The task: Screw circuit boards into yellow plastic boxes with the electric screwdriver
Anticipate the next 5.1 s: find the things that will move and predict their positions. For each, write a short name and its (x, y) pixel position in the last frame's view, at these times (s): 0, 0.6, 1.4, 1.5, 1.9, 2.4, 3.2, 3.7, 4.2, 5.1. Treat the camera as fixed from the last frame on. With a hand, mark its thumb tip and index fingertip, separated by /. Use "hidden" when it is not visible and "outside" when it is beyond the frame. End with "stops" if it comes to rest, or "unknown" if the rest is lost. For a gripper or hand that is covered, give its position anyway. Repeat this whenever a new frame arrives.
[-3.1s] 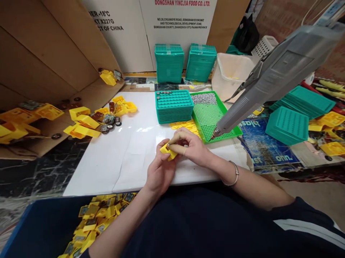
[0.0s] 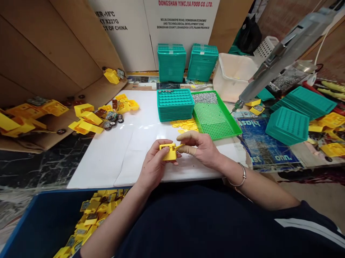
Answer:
yellow plastic box: (168, 152) (174, 149) (179, 154) (177, 153) (190, 151) (190, 151) (189, 149) (190, 149) (141, 200) hidden
yellow plastic box: (132, 106) (132, 106) (132, 106) (132, 106) (132, 106) (132, 106) (132, 106) (132, 106) (132, 106) (138, 129)
gray electric screwdriver: (283, 56) (283, 56) (283, 56) (283, 56) (274, 64) (247, 76) (264, 82) (253, 96) (276, 105) (277, 89)
left hand: (171, 147)/(172, 143) (178, 152)/(178, 142) (183, 156)/(183, 148) (182, 150)/(181, 146) (195, 145)/(195, 145) (196, 145)/(195, 145) (192, 146)/(191, 142) (191, 147)/(193, 143) (157, 173)/(161, 180) (140, 137)/(138, 137)
right hand: (178, 149)/(177, 143) (180, 149)/(179, 147) (183, 151)/(184, 142) (241, 126)/(294, 100) (234, 93)/(239, 89) (214, 93)/(213, 98) (202, 120)/(195, 116) (192, 124)/(195, 128) (241, 119)/(232, 104) (209, 134)/(203, 115)

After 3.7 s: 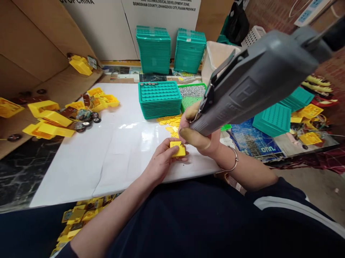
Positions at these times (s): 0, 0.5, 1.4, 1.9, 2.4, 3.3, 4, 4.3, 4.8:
yellow plastic box: (178, 149) (121, 214) hidden hidden hidden hidden hidden hidden hidden
yellow plastic box: (111, 101) (111, 101) (118, 130) (146, 166) (143, 146) (148, 160) (162, 156) (165, 155) (161, 150)
gray electric screwdriver: (245, 90) (272, 101) (271, 80) stops
small circuit board: hidden hidden hidden (147, 192) (154, 159) (163, 153) hidden hidden hidden
left hand: (180, 147)/(181, 142) (140, 180)/(146, 187) (121, 139)/(120, 139) (133, 175)/(138, 162) (151, 147)/(147, 137) (147, 168)/(148, 154) (167, 163)/(163, 150) (174, 168)/(170, 148) (172, 155)/(163, 142)
right hand: (176, 124)/(181, 127) (230, 116)/(221, 99) (197, 134)/(190, 112) (148, 151)/(145, 150) (169, 160)/(155, 151) (178, 156)/(180, 153) (173, 149)/(171, 148) (174, 160)/(172, 159) (170, 153)/(167, 155)

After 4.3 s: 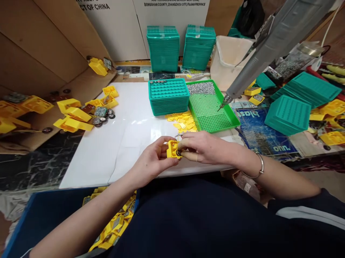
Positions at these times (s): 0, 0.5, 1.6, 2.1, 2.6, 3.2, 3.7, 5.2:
yellow plastic box: (173, 149) (169, 144) (164, 139) (166, 139) (170, 147) (172, 147) (176, 147) (189, 145)
gray electric screwdriver: (272, 47) (272, 47) (272, 47) (272, 47) (272, 47) (272, 47) (272, 47) (252, 64)
small circuit board: hidden hidden (170, 160) (172, 162) (173, 149) (173, 148) (176, 147) (188, 145)
left hand: (181, 161)/(178, 143) (180, 149)/(171, 137) (171, 139)/(167, 131) (174, 140)/(168, 132) (175, 145)/(178, 138) (171, 148)/(178, 138) (175, 147)/(179, 137) (188, 145)/(191, 136)
right hand: (181, 154)/(179, 153) (177, 147)/(174, 149) (176, 158)/(167, 153) (177, 166)/(166, 161) (176, 150)/(175, 145) (173, 147)/(175, 145) (176, 144)/(174, 143) (221, 82)/(221, 80)

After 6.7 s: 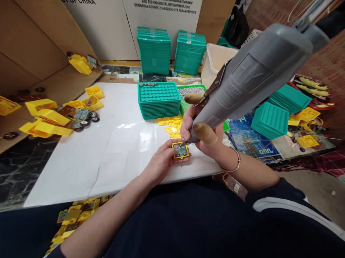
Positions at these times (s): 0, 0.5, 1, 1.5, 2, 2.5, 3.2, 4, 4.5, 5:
yellow plastic box: (181, 150) (181, 151) (154, 152) (156, 153) (149, 148) (154, 148) (153, 147) (161, 148) (170, 153) (160, 149)
gray electric screwdriver: (245, 80) (228, 82) (267, 71) stops
left hand: (180, 151)/(184, 142) (181, 150)/(185, 142) (158, 147)/(159, 145) (150, 147)/(159, 144) (157, 156)/(149, 139) (164, 156)/(155, 139) (159, 154)/(153, 139) (163, 152)/(160, 139) (172, 162)/(170, 143) (170, 159)/(162, 141)
right hand: (194, 127)/(181, 105) (188, 122)/(173, 112) unknown

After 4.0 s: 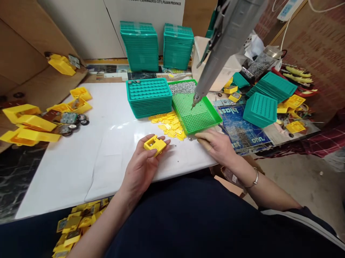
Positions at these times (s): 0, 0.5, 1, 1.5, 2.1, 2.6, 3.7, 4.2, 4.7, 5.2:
yellow plastic box: (155, 145) (165, 149) (154, 146) (158, 146) (161, 141) (152, 145) (150, 147) (151, 147) (150, 150) (152, 154)
left hand: (157, 149)/(154, 137) (167, 158)/(164, 139) (165, 155)/(156, 138) (165, 152)/(156, 136) (161, 150)/(162, 135) (160, 151)/(153, 134) (157, 153)/(151, 137) (160, 156)/(156, 139) (149, 145)/(151, 141) (150, 148)/(152, 144)
right hand: (198, 139)/(195, 136) (184, 144)/(183, 143) (164, 159)/(159, 156) (166, 143)/(167, 140) (163, 139)/(165, 140) (156, 143)/(157, 142) (156, 145)/(153, 140) (147, 153)/(146, 134) (159, 87)/(155, 85) (138, 82)/(138, 82)

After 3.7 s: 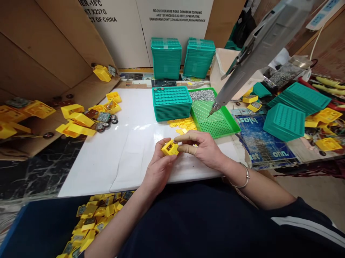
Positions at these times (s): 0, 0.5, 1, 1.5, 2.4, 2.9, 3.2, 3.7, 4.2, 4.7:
yellow plastic box: (170, 148) (171, 148) (170, 152) (171, 155) (171, 152) (171, 160) (169, 155) (171, 153) (174, 156) (174, 153)
left hand: (176, 155)/(171, 140) (179, 159)/(175, 142) (169, 147)/(171, 143) (170, 150)/(172, 146) (177, 158)/(173, 145) (171, 154)/(175, 151) (169, 149)/(171, 146) (171, 148)/(172, 143) (175, 150)/(178, 146) (176, 149)/(178, 144)
right hand: (176, 147)/(174, 143) (167, 153)/(166, 136) (183, 95)/(180, 92) (162, 89)/(162, 89) (171, 153)/(176, 146) (186, 123)/(184, 126) (183, 127)/(182, 128) (182, 144)/(182, 144) (184, 151)/(183, 151) (185, 151)/(182, 151)

